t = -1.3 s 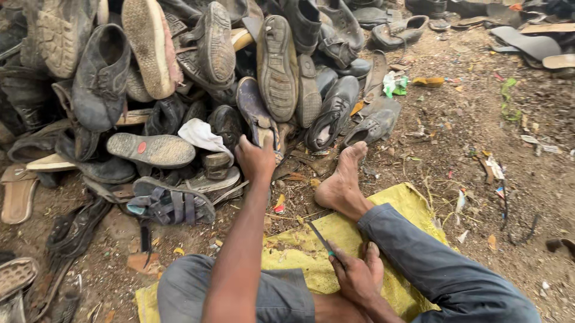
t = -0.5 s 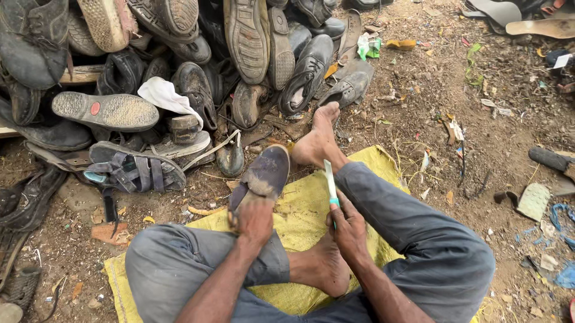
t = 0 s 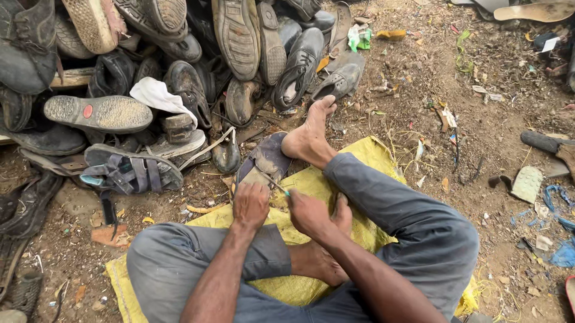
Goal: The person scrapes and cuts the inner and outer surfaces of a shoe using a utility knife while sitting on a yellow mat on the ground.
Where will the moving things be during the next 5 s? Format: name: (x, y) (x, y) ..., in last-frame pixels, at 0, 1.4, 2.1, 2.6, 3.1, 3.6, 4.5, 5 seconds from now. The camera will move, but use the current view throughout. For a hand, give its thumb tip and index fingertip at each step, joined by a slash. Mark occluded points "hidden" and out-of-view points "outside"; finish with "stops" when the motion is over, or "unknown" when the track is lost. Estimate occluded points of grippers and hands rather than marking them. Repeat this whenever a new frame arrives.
purple slip-on shoe with orange patterned trim: (265, 166) (265, 161) (274, 166) (273, 166) (288, 167) (285, 162) (290, 165) (292, 169)
utility knife with teal handle: (280, 188) (273, 197) (272, 206) (293, 246) (337, 217) (305, 202) (295, 222) (295, 225)
left hand: (261, 193)/(262, 196) (265, 184)/(263, 184) (273, 193)/(271, 191) (265, 210)/(259, 191) (307, 202)/(304, 201) (304, 193)/(295, 198) (296, 170)/(298, 169) (292, 204)/(296, 186)
right hand: (288, 199)/(292, 197) (275, 208)/(278, 215) (269, 216)/(269, 225) (291, 253)/(292, 263) (339, 230)/(330, 233) (302, 209)/(303, 215) (293, 230)/(290, 237) (291, 229)/(286, 237)

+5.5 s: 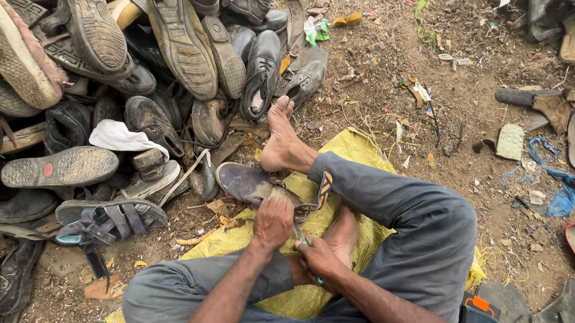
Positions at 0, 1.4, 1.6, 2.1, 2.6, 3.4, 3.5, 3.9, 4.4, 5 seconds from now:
purple slip-on shoe with orange patterned trim: (261, 188) (232, 218) (231, 214) (224, 202) (232, 202) (254, 186) (253, 184) (252, 184) (252, 189) (254, 195)
utility knife with teal handle: (303, 239) (281, 208) (270, 201) (271, 211) (289, 202) (284, 199) (280, 199) (269, 194) (269, 201) (283, 233)
left hand: (288, 213)/(288, 213) (256, 182)/(252, 185) (250, 182)/(252, 191) (225, 186)/(230, 188) (267, 215)/(249, 202) (276, 202)/(266, 198) (275, 197)/(268, 198) (268, 194)/(260, 202) (260, 190)/(258, 193) (252, 182)/(257, 182)
right hand: (297, 243)/(300, 255) (284, 214)/(288, 220) (271, 203)/(276, 210) (274, 217)/(282, 227) (291, 210)/(294, 221) (288, 205)/(286, 209) (282, 203)/(278, 199) (269, 193)/(272, 197) (271, 213)/(275, 214) (285, 243)/(291, 252)

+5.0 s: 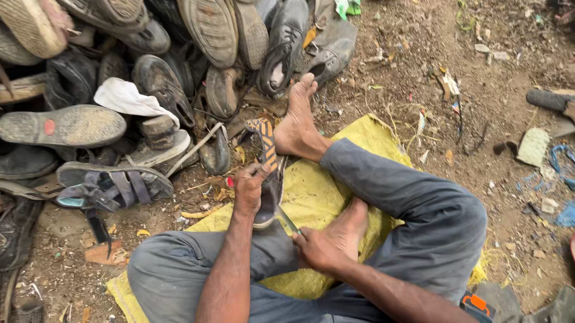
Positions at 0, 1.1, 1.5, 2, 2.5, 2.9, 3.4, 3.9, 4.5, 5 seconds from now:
purple slip-on shoe with orange patterned trim: (269, 184) (267, 186) (266, 187) (263, 183) (250, 169) (256, 187) (273, 183) (276, 178) (279, 177) (278, 171)
utility knife with teal handle: (292, 225) (296, 209) (290, 216) (308, 190) (259, 170) (249, 188) (499, 4) (321, 198) (317, 199) (319, 192)
tan and gray insole: hidden (271, 174) (271, 174) (271, 174) (276, 163) (274, 167) outside outside stops
left hand: (268, 169)/(273, 170) (263, 190)/(260, 199) (278, 215)/(261, 191) (261, 195)/(257, 191) (264, 200)/(257, 190) (268, 223)/(256, 208) (286, 207)/(267, 200) (287, 231)/(280, 216) (288, 216)/(283, 211) (289, 206)/(288, 211)
right hand: (293, 236)/(297, 245) (301, 216)/(302, 220) (292, 220)/(293, 228) (301, 202)/(314, 198) (263, 183)/(268, 174) (260, 199)/(262, 189) (444, 11)/(456, 9) (325, 205)/(323, 210) (323, 206)/(323, 213) (324, 200)/(321, 203)

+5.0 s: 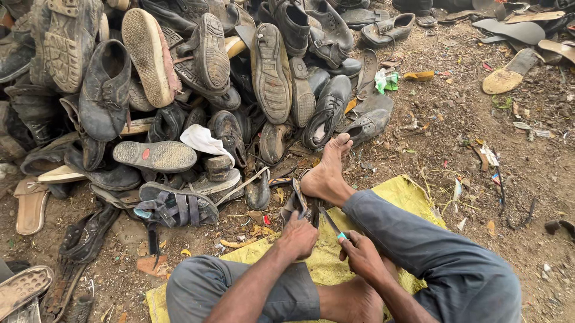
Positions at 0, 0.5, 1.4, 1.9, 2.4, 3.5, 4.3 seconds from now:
purple slip-on shoe with orange patterned trim: (301, 208) (300, 211) (297, 216) (304, 220) stops
utility knife with teal handle: (337, 231) (317, 251) (325, 271) (318, 269) (320, 275) (330, 227) (306, 206)
left hand: (308, 241)/(306, 247) (307, 246)/(304, 246) (316, 247)/(314, 246) (318, 254)/(319, 248) (305, 227)/(306, 229) (301, 214)/(288, 206) (299, 205)/(293, 203)
right hand: (341, 238)/(338, 242) (319, 253)/(323, 263) (330, 279)/(331, 287) (313, 269)/(312, 267) (315, 283)/(316, 298) (333, 240)/(332, 226) (310, 218)/(308, 203)

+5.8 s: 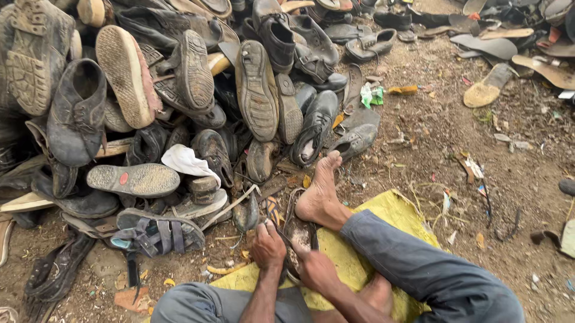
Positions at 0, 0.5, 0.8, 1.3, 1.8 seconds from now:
purple slip-on shoe with orange patterned trim: (296, 233) (299, 245) (290, 234) (294, 233) (299, 239)
utility knife with teal handle: (291, 244) (303, 273) (298, 257) (283, 256) (299, 275)
left hand: (269, 222)/(269, 227) (254, 228)/(255, 235) (278, 238)/(265, 250) (268, 241)/(266, 248) (227, 241)/(236, 247)
right hand: (303, 260)/(295, 243) (310, 276)/(301, 273) (302, 265)/(295, 251) (293, 264)/(285, 256) (310, 283)/(300, 272)

